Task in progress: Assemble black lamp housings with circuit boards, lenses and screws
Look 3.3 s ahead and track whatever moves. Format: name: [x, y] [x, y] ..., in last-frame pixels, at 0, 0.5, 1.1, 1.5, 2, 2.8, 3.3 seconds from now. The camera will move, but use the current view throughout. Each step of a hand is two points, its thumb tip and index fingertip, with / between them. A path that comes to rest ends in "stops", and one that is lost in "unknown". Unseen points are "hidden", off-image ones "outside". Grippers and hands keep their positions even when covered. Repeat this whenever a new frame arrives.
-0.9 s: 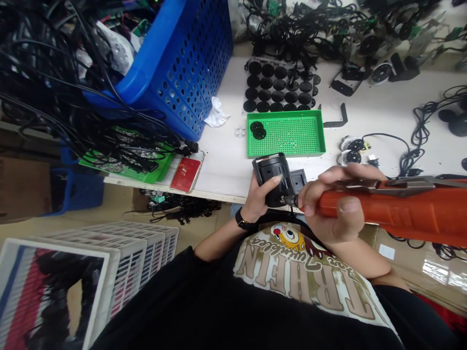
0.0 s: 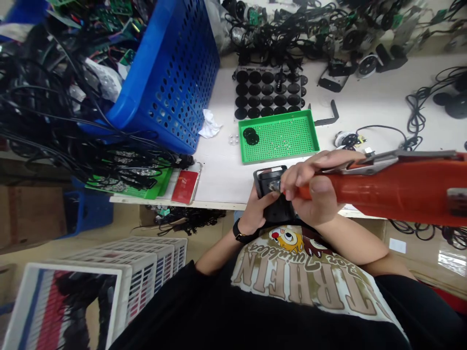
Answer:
black lamp housing: [274, 193] [277, 195] [269, 194] [267, 195] [259, 189] [264, 189] [259, 188]
orange electric screwdriver: [394, 189] [384, 184] [393, 186] [400, 197] [419, 215] [411, 214] [421, 199]
left hand: [279, 190]/[273, 181] [284, 191]/[276, 179] [268, 193]/[263, 171] [262, 195]/[265, 175] [250, 187]/[261, 173] [262, 187]/[257, 171] [251, 186]/[254, 170]
right hand: [311, 184]/[322, 168] [320, 177]/[317, 182] [396, 174]/[404, 139] [382, 189]/[396, 154] [358, 210]/[373, 178] [324, 199]/[336, 188] [348, 193]/[365, 162]

